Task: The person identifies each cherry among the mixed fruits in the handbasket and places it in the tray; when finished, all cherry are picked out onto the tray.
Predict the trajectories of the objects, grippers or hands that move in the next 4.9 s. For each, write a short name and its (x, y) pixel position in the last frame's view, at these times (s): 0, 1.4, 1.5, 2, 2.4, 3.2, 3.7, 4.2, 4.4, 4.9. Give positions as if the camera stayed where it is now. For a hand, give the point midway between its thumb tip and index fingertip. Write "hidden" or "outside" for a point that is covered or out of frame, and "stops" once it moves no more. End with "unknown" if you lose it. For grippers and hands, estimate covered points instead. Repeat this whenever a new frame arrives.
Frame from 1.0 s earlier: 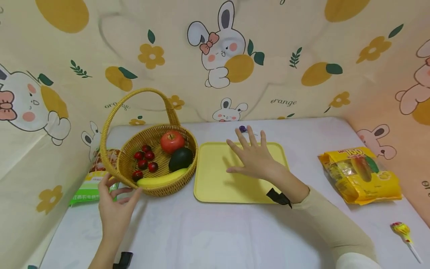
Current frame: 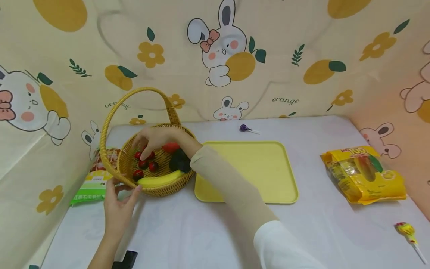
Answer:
red cherry: (153, 167) (151, 171) (151, 172) (146, 154) (201, 124) (205, 150) stops
right hand: (141, 155) (154, 173) (156, 173) (153, 157) (200, 128) (210, 150) (209, 150) (197, 130) (166, 129) (133, 157)

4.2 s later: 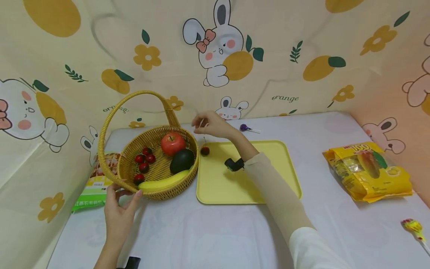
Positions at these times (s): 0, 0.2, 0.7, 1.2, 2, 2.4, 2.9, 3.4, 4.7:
red cherry: (138, 179) (138, 179) (138, 179) (138, 179) (137, 179) (136, 178) (133, 174) (177, 133) (221, 148)
right hand: (196, 132) (164, 132) (132, 161) (136, 171) (139, 179) (139, 181) (138, 176) (177, 135) (223, 150)

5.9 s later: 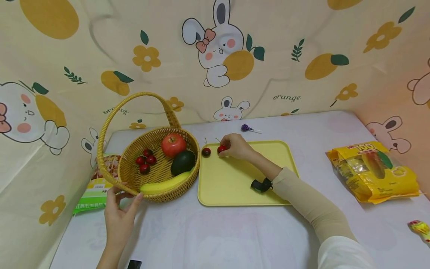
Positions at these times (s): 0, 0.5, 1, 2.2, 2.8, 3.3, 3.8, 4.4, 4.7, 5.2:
red cherry: (144, 169) (144, 169) (144, 169) hidden (147, 179) (147, 163) (217, 139) (236, 145) (236, 148) (238, 149)
right hand: (224, 151) (226, 149) (161, 140) (143, 175) (151, 181) (153, 167) (218, 143) (239, 148) (239, 150) (236, 147)

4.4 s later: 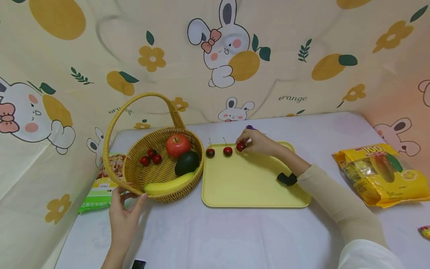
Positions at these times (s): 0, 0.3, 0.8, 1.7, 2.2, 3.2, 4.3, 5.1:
red cherry: (157, 159) (157, 159) (157, 159) (157, 159) (154, 164) (147, 173) (213, 162) (211, 167)
right hand: (243, 149) (243, 151) (240, 149) (140, 157) (151, 164) (152, 176) (216, 165) (213, 168)

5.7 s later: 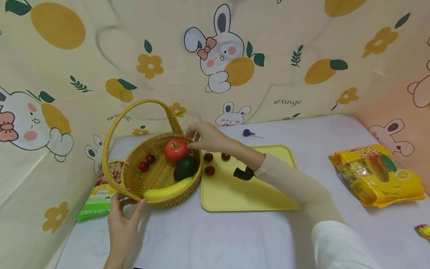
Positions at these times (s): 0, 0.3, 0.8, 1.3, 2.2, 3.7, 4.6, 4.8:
red cherry: (143, 167) (143, 167) (142, 170) (141, 173) (141, 177) (224, 168) stops
right hand: (190, 145) (149, 152) (138, 168) (143, 172) (142, 181) (228, 171) (211, 159) (173, 151)

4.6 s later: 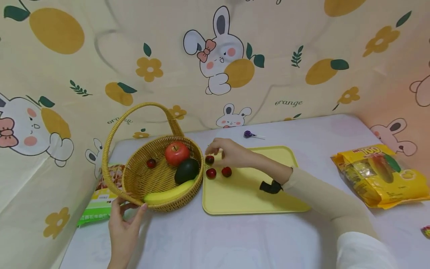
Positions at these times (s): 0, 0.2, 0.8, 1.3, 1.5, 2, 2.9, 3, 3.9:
red cherry: (151, 164) (151, 164) (149, 173) (148, 180) (152, 187) (146, 183) (239, 161) (240, 165) (244, 169)
right hand: (212, 161) (174, 154) (137, 168) (147, 175) (150, 183) (151, 186) (240, 163) (243, 166) (248, 168)

